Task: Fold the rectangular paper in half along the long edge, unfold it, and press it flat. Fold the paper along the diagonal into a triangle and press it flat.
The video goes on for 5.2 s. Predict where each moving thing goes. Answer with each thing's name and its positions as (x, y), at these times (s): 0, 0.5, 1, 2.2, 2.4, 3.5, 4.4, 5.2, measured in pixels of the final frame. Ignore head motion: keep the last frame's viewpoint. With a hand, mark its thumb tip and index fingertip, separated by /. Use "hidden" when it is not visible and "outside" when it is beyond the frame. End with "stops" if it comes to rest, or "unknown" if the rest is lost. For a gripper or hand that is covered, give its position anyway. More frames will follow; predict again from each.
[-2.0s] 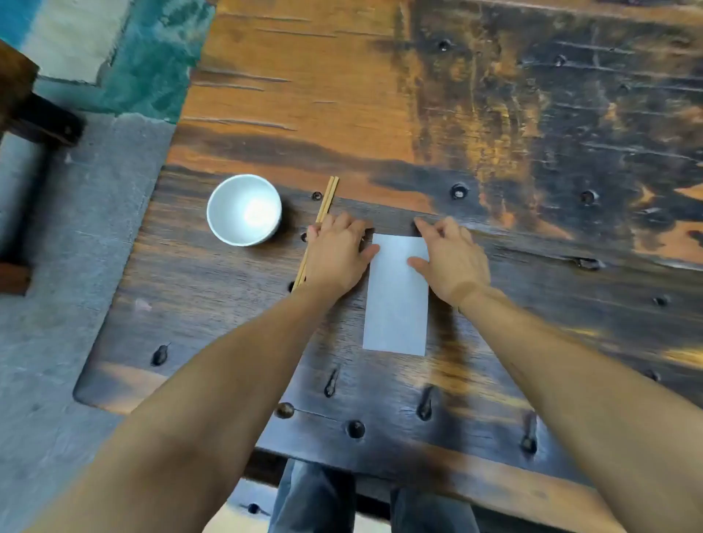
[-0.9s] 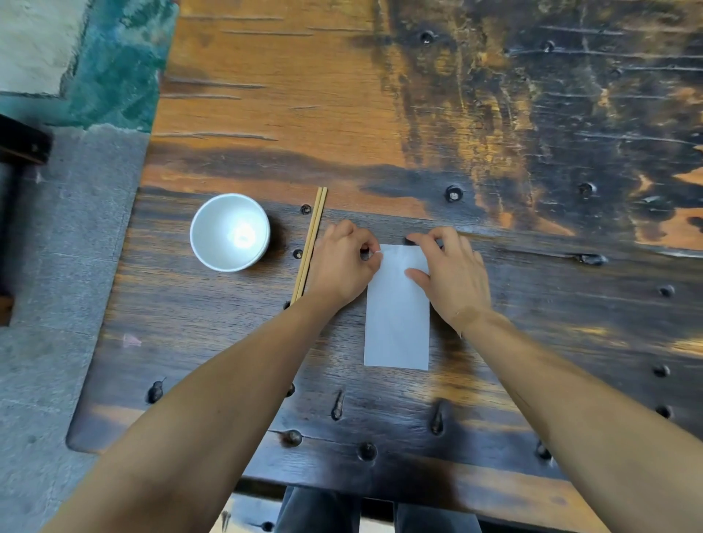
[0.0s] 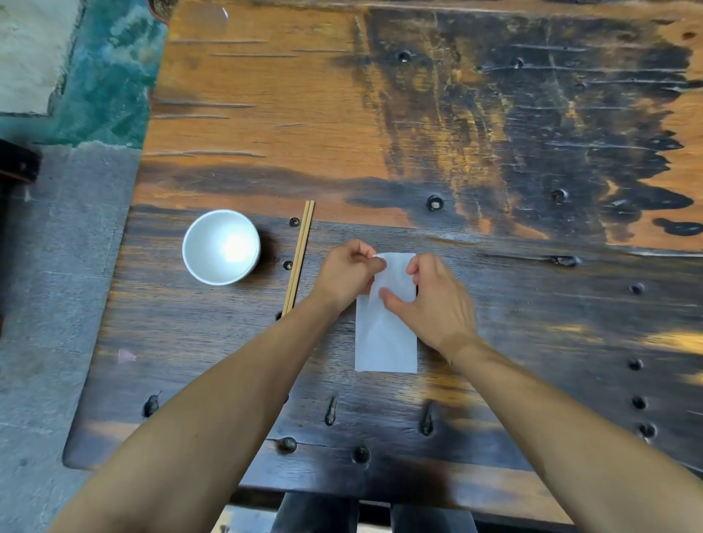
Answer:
white paper napkin: (386, 314) (390, 316) (421, 310) (413, 309) stops
left hand: (380, 263)/(375, 262) (407, 262)/(400, 264) (388, 310)/(395, 287) (407, 321)/(405, 273) (420, 325)/(418, 281) (370, 293)/(358, 253) (368, 318)/(355, 286) (369, 259)/(365, 256)
right hand: (382, 290)/(412, 278) (427, 290)/(435, 291) (484, 291)/(477, 295) (425, 316)/(434, 275) (427, 324)/(438, 285) (452, 302)/(473, 265) (457, 353)/(475, 310) (450, 283)/(450, 243)

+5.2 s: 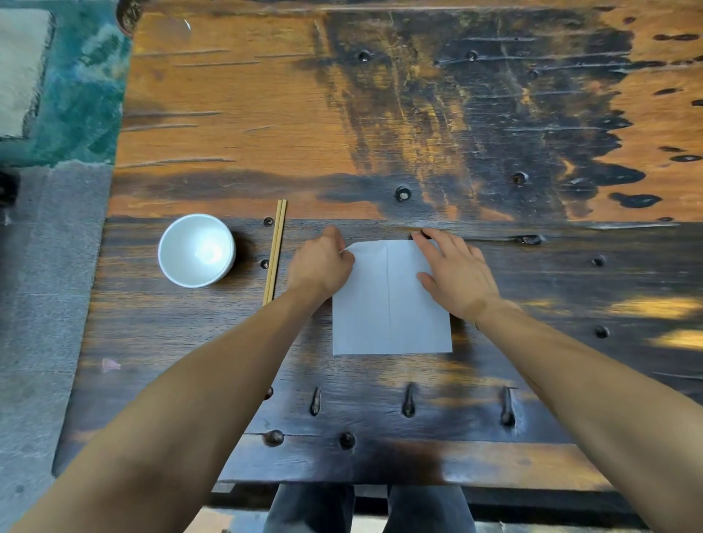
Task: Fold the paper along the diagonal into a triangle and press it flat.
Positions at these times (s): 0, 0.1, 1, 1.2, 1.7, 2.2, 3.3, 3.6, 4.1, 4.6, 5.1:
white paper napkin: (390, 297) (390, 297) (372, 279) (385, 283) (388, 279) (394, 288) (388, 291) (389, 297) (382, 294) (385, 298) (385, 300)
left hand: (342, 252)/(339, 249) (349, 253)/(343, 242) (334, 227)/(333, 226) (363, 255)/(360, 254) (402, 311)/(398, 313) (368, 297)/(366, 272) (389, 330)/(393, 313) (372, 305)/(371, 258) (351, 262)/(358, 253) (345, 285)/(354, 263) (321, 282)/(327, 277)
right hand: (422, 269)/(420, 231) (421, 270)/(419, 230) (412, 273)/(408, 238) (418, 276)/(422, 249) (431, 302)/(427, 280) (411, 277)/(416, 267) (400, 293)/(411, 298) (394, 288)/(404, 289) (405, 264)/(406, 248) (418, 251)/(413, 249) (449, 265)/(441, 264)

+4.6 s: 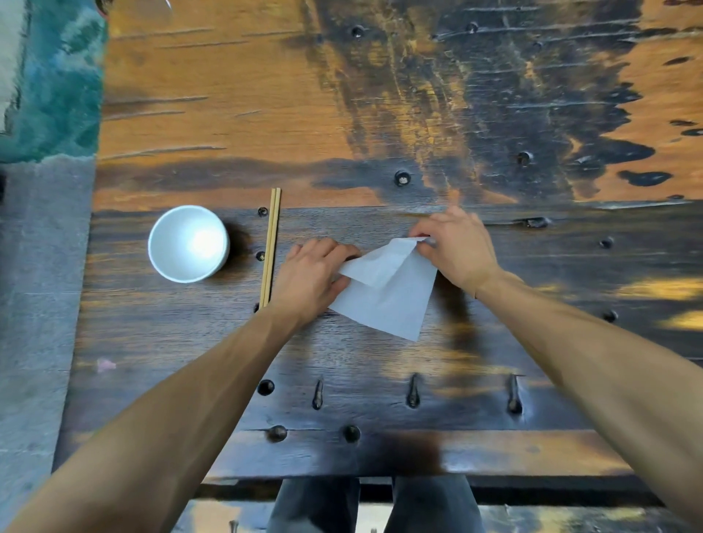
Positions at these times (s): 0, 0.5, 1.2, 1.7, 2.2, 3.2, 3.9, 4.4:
white paper napkin: (387, 288) (387, 290) (399, 290) (398, 296) (398, 298) (398, 295) (397, 295) (391, 293)
left hand: (345, 275)/(353, 253) (320, 273)/(326, 268) (363, 298)/(378, 292) (373, 317)/(378, 313) (375, 322)/(376, 316) (370, 323)/(382, 312) (375, 321)/(383, 310) (379, 328)/(383, 310)
right hand: (420, 238)/(414, 236) (452, 251)/(444, 250) (430, 283)/(416, 268) (422, 311)/(437, 249) (421, 311)/(438, 249) (423, 308)/(432, 256) (437, 295)/(445, 251) (406, 317)/(402, 274)

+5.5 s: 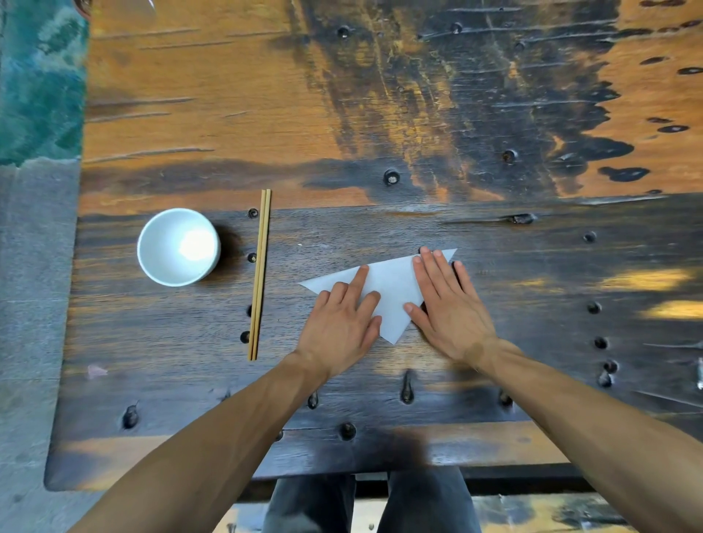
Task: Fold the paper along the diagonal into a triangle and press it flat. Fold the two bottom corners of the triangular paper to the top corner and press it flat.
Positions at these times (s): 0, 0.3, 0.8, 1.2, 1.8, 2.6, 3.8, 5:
white paper napkin: (389, 290) (392, 289) (388, 287) (390, 288) (376, 292) (383, 290) (383, 290) (360, 278)
left hand: (374, 317)/(365, 298) (373, 318)/(364, 301) (380, 316)/(373, 294) (397, 316)/(379, 275) (352, 314)/(330, 272) (336, 305)/(309, 265) (333, 296)/(308, 261) (315, 238)/(314, 236)
right hand: (411, 300)/(423, 258) (425, 298)/(441, 255) (398, 290)/(408, 249) (395, 297)/(404, 257) (394, 299)/(403, 256) (442, 275)/(468, 239) (423, 275)/(443, 239) (407, 275)/(409, 269)

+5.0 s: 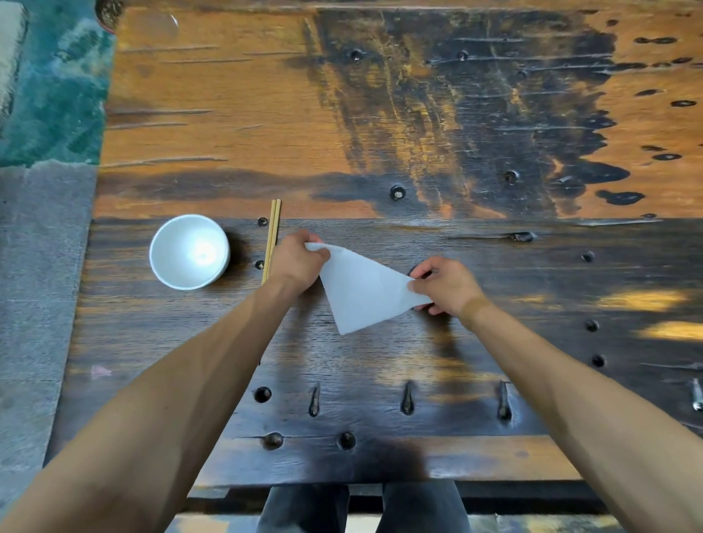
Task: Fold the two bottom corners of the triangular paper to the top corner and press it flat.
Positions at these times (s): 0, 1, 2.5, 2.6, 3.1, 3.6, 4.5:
white paper napkin: (365, 288) (381, 295) (377, 288) (377, 288) (378, 290) (375, 292) (388, 295)
left hand: (323, 247)/(322, 246) (376, 272)/(381, 267) (405, 314)/(403, 312) (406, 311)/(402, 310) (408, 329)/(406, 314) (399, 333)/(401, 326) (390, 308)/(383, 274)
right hand: (410, 287)/(413, 282) (398, 280)/(381, 257) (418, 305)/(396, 282) (420, 301)/(396, 284) (406, 304)/(410, 303) (410, 318)/(426, 320) (408, 322)/(416, 280)

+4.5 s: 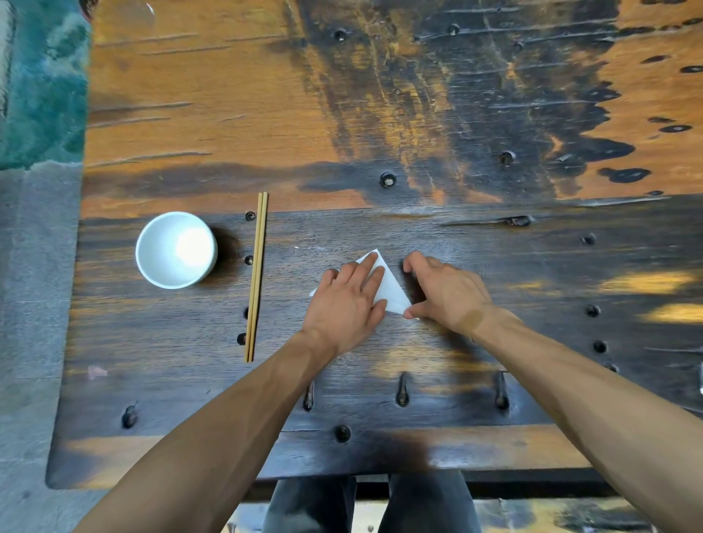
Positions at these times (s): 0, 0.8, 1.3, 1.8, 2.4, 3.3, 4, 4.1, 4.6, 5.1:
white paper napkin: (380, 287) (378, 286) (368, 284) (367, 285) (369, 285) (372, 287) (372, 287) (373, 287) (357, 275) (335, 277)
left hand: (382, 299)/(374, 265) (377, 302)/(370, 275) (345, 325)/(334, 294) (317, 330)/(305, 301) (316, 321)/(309, 290) (355, 286)/(340, 271) (351, 288)/(342, 264) (353, 289)/(345, 277) (342, 276)/(338, 274) (323, 242)/(336, 235)
right hand: (401, 313)/(409, 270) (383, 285)/(375, 243) (385, 280)/(376, 242) (385, 281)/(377, 243) (384, 278)/(378, 244) (378, 270)/(376, 247) (373, 270)/(364, 246) (375, 271)/(367, 245) (362, 296)/(361, 263) (376, 285)/(366, 268)

